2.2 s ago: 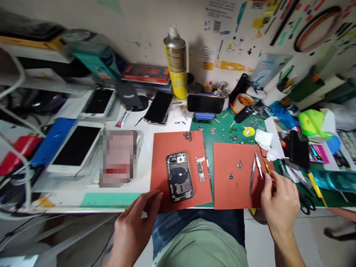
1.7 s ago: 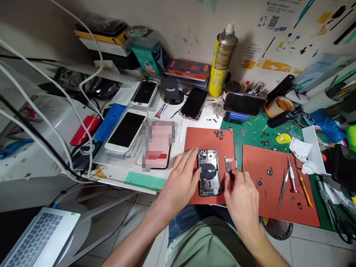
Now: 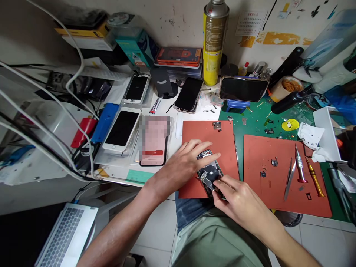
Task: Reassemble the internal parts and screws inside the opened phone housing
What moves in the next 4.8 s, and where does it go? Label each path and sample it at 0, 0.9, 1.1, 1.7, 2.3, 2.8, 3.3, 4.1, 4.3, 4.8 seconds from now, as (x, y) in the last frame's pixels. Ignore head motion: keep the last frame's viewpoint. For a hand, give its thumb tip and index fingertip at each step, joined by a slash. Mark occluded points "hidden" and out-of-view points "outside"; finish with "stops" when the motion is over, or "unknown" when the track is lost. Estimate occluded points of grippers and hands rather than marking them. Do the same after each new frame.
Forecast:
opened phone housing: (211, 175) (211, 175) (211, 174) (211, 175) (211, 176) (212, 178) (212, 183) (211, 180) (209, 172) (209, 172)
phone logic board: (209, 179) (208, 180) (208, 179) (207, 177) (208, 177) (209, 179) (211, 179) (208, 176) (206, 173) (205, 174)
left hand: (202, 161)/(219, 156) (205, 163)/(223, 160) (206, 163)/(224, 158) (207, 159)/(225, 156) (207, 159)/(226, 159) (212, 163)/(207, 171) (210, 164)/(204, 173) (211, 160)/(206, 169) (197, 155)/(199, 158) (193, 166)/(199, 162)
right hand: (217, 190)/(212, 188) (216, 188)/(213, 189) (215, 187)/(213, 188) (215, 184)/(212, 181) (219, 184)/(215, 184) (221, 185)/(219, 189) (222, 182)/(219, 188) (222, 183)/(216, 178) (219, 183)/(214, 177) (211, 184)/(211, 178)

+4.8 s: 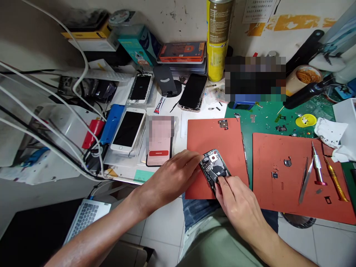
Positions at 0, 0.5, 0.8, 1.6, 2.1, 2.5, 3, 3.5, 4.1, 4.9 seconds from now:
left hand: (199, 167)/(205, 163) (209, 165)/(213, 158) (206, 163)/(215, 155) (205, 160)/(212, 154) (204, 160)/(213, 153) (203, 161)/(215, 148) (205, 160)/(216, 147) (204, 160)/(217, 147) (203, 160)/(218, 146) (194, 162)/(205, 149)

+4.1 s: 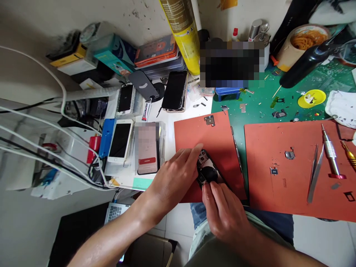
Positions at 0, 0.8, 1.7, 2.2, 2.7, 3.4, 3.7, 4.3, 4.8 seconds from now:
opened phone housing: (209, 171) (207, 172) (206, 173) (205, 173) (208, 173) (209, 179) stops
phone logic board: (201, 176) (199, 176) (200, 176) (201, 175) (200, 178) (197, 182) stops
left hand: (191, 163)/(204, 147) (179, 167)/(189, 152) (187, 185)/(192, 173) (181, 183)/(191, 171) (185, 186)/(198, 174) (187, 184)/(198, 174) stops
right hand: (208, 195)/(206, 185) (209, 193)/(204, 186) (212, 197)/(200, 186) (217, 197)/(201, 189) (218, 196)/(200, 189) (202, 167)/(197, 163) (200, 165)/(196, 163) (197, 164)/(194, 163) (198, 168)/(195, 166)

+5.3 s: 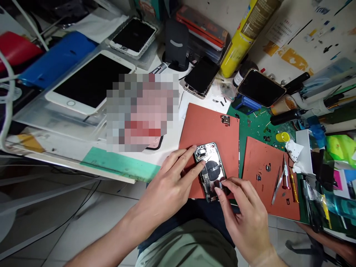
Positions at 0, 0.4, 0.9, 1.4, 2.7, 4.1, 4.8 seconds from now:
opened phone housing: (211, 172) (211, 173) (210, 173) (212, 170) (212, 169) (211, 188) (221, 195)
phone logic board: (204, 173) (204, 175) (203, 175) (204, 173) (205, 173) (202, 192) (212, 198)
left hand: (186, 172)/(205, 164) (185, 173)/(207, 167) (185, 173)/(205, 167) (184, 173)/(205, 167) (184, 174)/(206, 167) (211, 184)/(204, 171) (222, 191)/(216, 172)
right hand: (221, 192)/(219, 185) (219, 165)/(215, 162) (214, 156)/(209, 155) (220, 196)/(220, 187) (214, 186)/(210, 180) (209, 210)/(231, 189) (221, 203)/(221, 184)

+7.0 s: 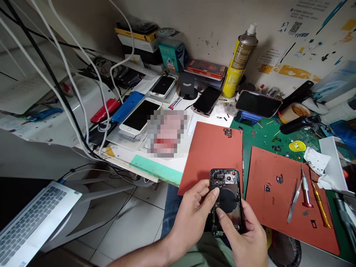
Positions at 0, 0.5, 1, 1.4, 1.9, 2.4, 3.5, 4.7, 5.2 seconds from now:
opened phone housing: (226, 201) (226, 199) (227, 201) (228, 201) (229, 202) (229, 199) (236, 209) (228, 183) (231, 179)
phone logic board: (216, 201) (217, 199) (217, 200) (218, 201) (219, 202) (220, 196) (227, 207) (219, 184) (222, 178)
left hand: (224, 188)/(225, 187) (223, 185)/(225, 185) (226, 188)/(226, 186) (227, 188)/(227, 188) (226, 187)/(228, 187) (227, 187)/(221, 179) (238, 196)/(236, 188) (226, 171)/(226, 166) (230, 167)/(230, 162)
right hand: (221, 206)/(226, 197) (221, 205)/(226, 193) (222, 206)/(227, 196) (222, 207)/(228, 197) (223, 206)/(229, 197) (225, 202)/(225, 193) (233, 215)/(235, 195) (233, 189)/(231, 177) (238, 172)/(244, 164)

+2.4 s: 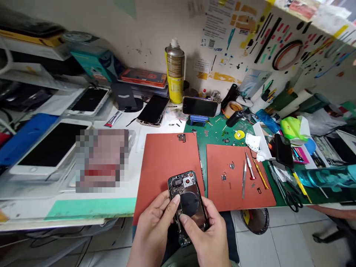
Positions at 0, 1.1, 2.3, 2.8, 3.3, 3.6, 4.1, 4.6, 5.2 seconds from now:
opened phone housing: (189, 206) (193, 215) (182, 192) (185, 186) (186, 189) (186, 189) (186, 189) stops
phone logic board: (179, 208) (183, 217) (173, 197) (176, 190) (178, 192) (178, 192) (178, 192) (177, 194) (176, 195)
left hand: (181, 197)/(181, 189) (187, 203)/(191, 194) (175, 182)/(179, 175) (179, 176)/(183, 170) (183, 177)/(186, 172) (183, 177)/(186, 172) (181, 177)/(186, 172) (181, 179)/(186, 174) (181, 181)/(186, 175)
right hand: (182, 213)/(187, 201) (189, 223)/(194, 200) (185, 197)/(187, 184) (189, 178)/(197, 167) (186, 175)/(197, 164) (187, 174)/(196, 162) (185, 174)/(196, 162) (184, 174)/(194, 164) (181, 174)/(190, 167)

